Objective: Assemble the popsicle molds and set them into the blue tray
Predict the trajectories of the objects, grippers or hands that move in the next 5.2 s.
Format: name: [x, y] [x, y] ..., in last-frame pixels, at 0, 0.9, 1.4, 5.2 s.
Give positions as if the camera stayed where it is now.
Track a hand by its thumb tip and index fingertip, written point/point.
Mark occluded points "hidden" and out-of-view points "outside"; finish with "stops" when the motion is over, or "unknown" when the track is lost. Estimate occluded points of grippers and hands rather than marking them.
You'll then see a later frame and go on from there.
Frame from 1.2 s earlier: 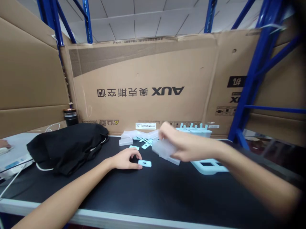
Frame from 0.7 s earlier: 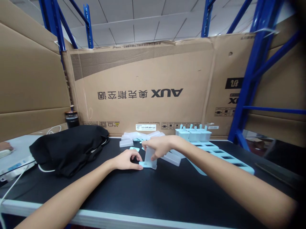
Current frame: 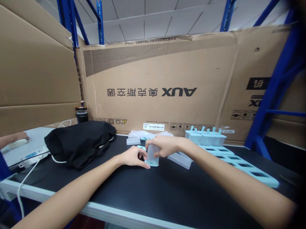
translucent popsicle mold: [153, 155] [150, 154] [137, 146] [226, 145]
light blue slotted lid: [152, 163] [150, 162] [139, 137] [227, 140]
left hand: [150, 169]/[147, 162] [147, 162]/[146, 157] [142, 144]/[141, 139] [146, 137]/[147, 135]

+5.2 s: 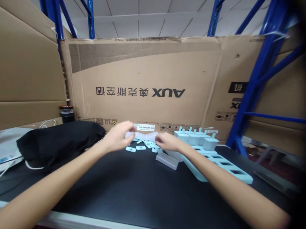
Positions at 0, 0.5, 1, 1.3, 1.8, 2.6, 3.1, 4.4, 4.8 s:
translucent popsicle mold: hidden [120, 143] [124, 142] [122, 143] [122, 145] [127, 147] [124, 146] [129, 147] [129, 139]
light blue slotted lid: [141, 148] [141, 148] [141, 149] [143, 160] [140, 158] [131, 146] [127, 145] [129, 139] [128, 134]
left hand: [133, 139]/[135, 136] [133, 154]/[136, 153] [124, 146]/[123, 143] [126, 145]/[123, 142] [125, 150]/[123, 144] [132, 153]/[134, 140] [131, 149]/[132, 142] [132, 147]/[132, 134] [130, 141]/[128, 128]
right hand: [158, 143]/[158, 145] [160, 149]/[156, 147] [149, 149]/[144, 148] [144, 155]/[141, 154] [146, 160]/[141, 155] [133, 143]/[137, 140] [139, 144]/[139, 145] [131, 132]/[134, 135] [126, 139]/[132, 130]

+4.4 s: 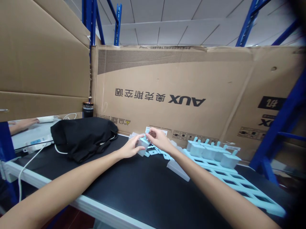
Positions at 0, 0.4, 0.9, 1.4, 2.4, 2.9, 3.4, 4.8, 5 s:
translucent popsicle mold: [142, 148] [144, 140] [195, 145] hidden hidden hidden hidden hidden hidden
light blue slotted lid: [144, 140] [144, 135] [194, 137] hidden hidden hidden hidden hidden hidden
light blue popsicle stick: [147, 131] [145, 130] [196, 132] hidden hidden hidden hidden hidden hidden
translucent popsicle mold: [178, 170] [178, 170] [178, 170] [178, 170] [178, 170] [166, 155] [154, 155] [139, 148] [139, 148]
light blue slotted lid: [147, 154] [147, 154] [146, 152] [147, 152] [154, 161] [153, 164] [153, 164] [140, 140] [140, 140]
left hand: [145, 148]/[146, 136] [144, 142]/[143, 130] [144, 154]/[145, 152] [143, 155]/[143, 154] [149, 164]/[151, 163] [149, 166]/[152, 155] [149, 166]/[151, 154] [144, 147]/[142, 138] [143, 151]/[144, 142]
right hand: [146, 134]/[149, 137] [141, 139]/[146, 132] [188, 141]/[193, 135] [211, 152]/[223, 151] [198, 156]/[199, 154] [172, 163]/[168, 158] [157, 160]/[153, 152] [154, 148]/[152, 145] [153, 148]/[149, 145]

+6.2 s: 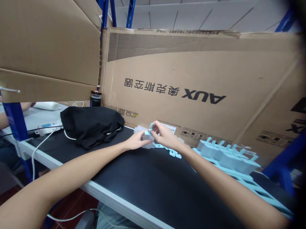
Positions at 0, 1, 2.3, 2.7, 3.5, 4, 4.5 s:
translucent popsicle mold: [148, 141] [214, 154] hidden hidden hidden hidden hidden
light blue slotted lid: [148, 133] [215, 146] hidden hidden hidden hidden hidden
light blue popsicle stick: [151, 127] [222, 141] hidden hidden hidden hidden hidden
translucent popsicle mold: [196, 165] [196, 165] [196, 165] [196, 165] [184, 157] [186, 156] [179, 158]
left hand: [152, 142]/[151, 135] [150, 150]/[150, 144] [148, 148]/[145, 145] [147, 149]/[144, 147] [146, 149]/[144, 146] [147, 149]/[145, 144] [150, 146]/[149, 137]
right hand: [150, 132]/[151, 129] [208, 149]/[218, 151] [210, 151]/[215, 151] [193, 150]/[195, 142] [181, 159]/[180, 152] [185, 158]/[184, 150] [178, 162]/[175, 150]

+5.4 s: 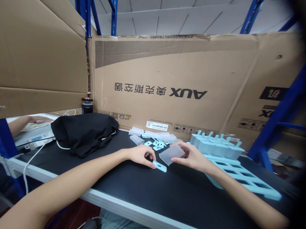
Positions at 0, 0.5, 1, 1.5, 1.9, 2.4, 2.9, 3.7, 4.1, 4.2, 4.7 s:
translucent popsicle mold: [172, 154] [162, 157] [160, 157] [146, 145] [148, 150] [150, 148] [149, 149] [158, 148] [240, 151] [244, 160] [244, 159]
light blue slotted lid: [160, 167] [160, 166] [158, 166] [142, 136] [150, 141] [151, 141] [151, 141] [156, 144] [242, 145] [246, 153] hidden
light blue popsicle stick: hidden hidden hidden hidden hidden [162, 132] [153, 130] [224, 137] [251, 139] [256, 146] [254, 146]
left hand: [155, 169]/[156, 163] [156, 169]/[154, 162] [155, 169]/[152, 161] [148, 137]/[146, 137] [153, 152]/[151, 141] [153, 158]/[153, 148] [153, 158]/[152, 148] [154, 161]/[152, 153] [154, 159]/[153, 158] stops
right hand: [172, 158]/[170, 148] [165, 161]/[162, 141] [161, 162]/[156, 145] [171, 149]/[168, 145] [167, 144]/[164, 144] [163, 131]/[160, 129] [158, 125]/[156, 124] [155, 149]/[156, 143] [228, 147]/[231, 144] [236, 155]/[239, 152] [235, 156]/[238, 153]

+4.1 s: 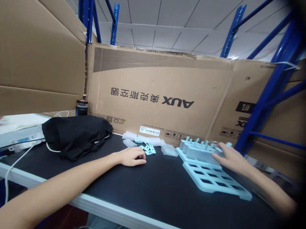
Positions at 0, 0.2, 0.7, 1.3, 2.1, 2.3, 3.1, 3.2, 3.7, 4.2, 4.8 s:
translucent popsicle mold: [220, 156] [223, 163] [224, 163] [225, 165] stops
light blue slotted lid: [221, 150] [226, 157] hidden hidden [227, 162] stops
light blue popsicle stick: [229, 145] [233, 152] [232, 151] [234, 155] [236, 159] [235, 158] [230, 157] stops
translucent popsicle mold: [170, 151] [170, 151] [170, 151] [170, 151] [170, 151] [170, 151] [165, 154] [162, 150] [167, 148] [167, 147] hidden
left hand: [145, 163]/[145, 162] [145, 163]/[144, 162] [144, 163]/[144, 162] [144, 163]/[143, 162] [136, 151]/[136, 144] [136, 150]/[134, 145] [136, 149]/[135, 145] [136, 149]/[135, 145] [137, 149]/[136, 145] [137, 147]/[135, 143] [131, 138]/[129, 138]
right hand: [211, 152]/[213, 149] [218, 159]/[220, 156] [217, 161]/[219, 157] unknown

